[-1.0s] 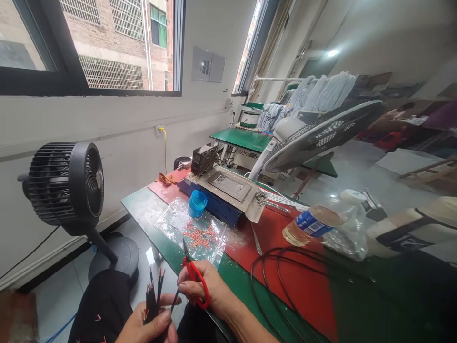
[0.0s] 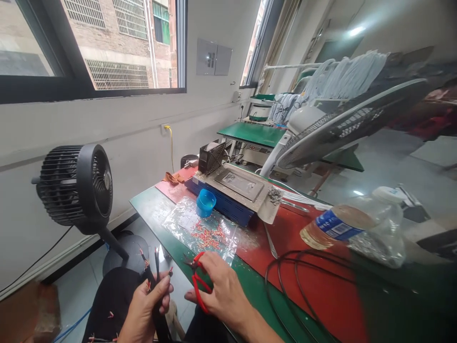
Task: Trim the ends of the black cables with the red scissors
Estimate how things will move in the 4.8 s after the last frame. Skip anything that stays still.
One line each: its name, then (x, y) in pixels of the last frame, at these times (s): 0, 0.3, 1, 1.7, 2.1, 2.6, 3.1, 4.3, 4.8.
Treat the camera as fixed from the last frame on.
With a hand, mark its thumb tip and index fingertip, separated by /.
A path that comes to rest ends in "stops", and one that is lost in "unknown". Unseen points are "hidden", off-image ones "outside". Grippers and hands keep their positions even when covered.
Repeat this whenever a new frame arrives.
red scissors: (198, 277) (192, 288) (192, 283) (192, 289) (201, 280) (200, 289) (192, 289) (208, 268) (211, 274)
bundle of black cables: (156, 297) (152, 300) (150, 300) (153, 300) (158, 298) (164, 296) (155, 285) (178, 279) (181, 280)
left hand: (170, 275)/(171, 273) (167, 278)/(168, 276) (163, 277)/(166, 275) (169, 279)/(169, 277) (174, 280)/(174, 278) (184, 284)/(182, 286) (173, 267)/(173, 267) (194, 271)/(193, 276) (195, 273)/(196, 278)
right hand: (187, 289)/(195, 274) (191, 290)/(196, 283) (186, 289)/(195, 279) (193, 282)/(198, 292) (189, 283)/(192, 288) (191, 281)/(194, 290) (184, 301)/(201, 300) (197, 270)/(202, 278) (199, 264)/(200, 283)

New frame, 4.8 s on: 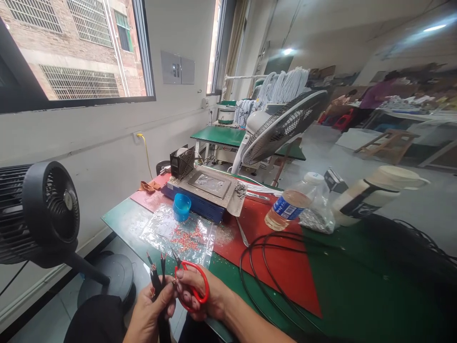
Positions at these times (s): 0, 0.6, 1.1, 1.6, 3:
left hand: (173, 281)/(176, 286) (171, 280)/(174, 289) (170, 280)/(173, 295) (173, 291)/(176, 307) (168, 284)/(171, 288)
right hand: (176, 271)/(179, 291) (176, 278)/(179, 296) (176, 273)/(181, 296) (175, 282)/(182, 298) (175, 279)/(182, 294)

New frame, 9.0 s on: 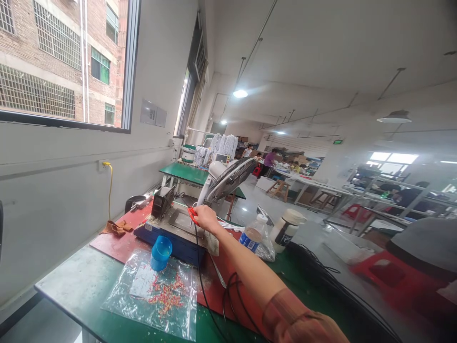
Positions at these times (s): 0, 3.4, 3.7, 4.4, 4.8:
red scissors: (193, 212) (311, 294) (248, 304) outside outside
black cable: hidden (267, 275) (234, 327) outside hidden
right hand: (195, 216)/(195, 220) (315, 293)/(314, 299) (241, 303)/(236, 304) outside outside

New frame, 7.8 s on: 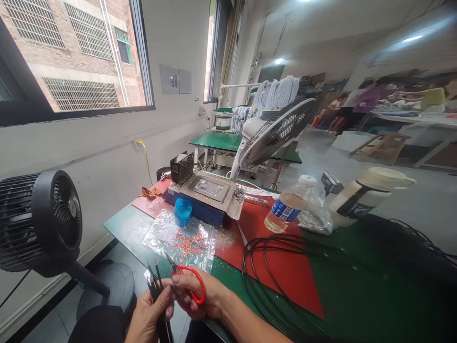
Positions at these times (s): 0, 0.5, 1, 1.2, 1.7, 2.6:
red scissors: (187, 278) (185, 276) (183, 280) (184, 279) (183, 279) (164, 311)
bundle of black cables: (159, 299) (157, 298) (156, 300) (157, 299) (157, 300) (148, 296)
left hand: (171, 284)/(174, 284) (168, 282)/(173, 286) (166, 283)/(170, 282) (166, 284)/(170, 283) (167, 286)/(172, 285) (164, 284)/(164, 287)
right hand: (172, 276)/(182, 294) (174, 267)/(176, 289) (172, 275)/(181, 298) (172, 272)/(181, 297) (171, 276)/(181, 299) (165, 313)/(169, 314)

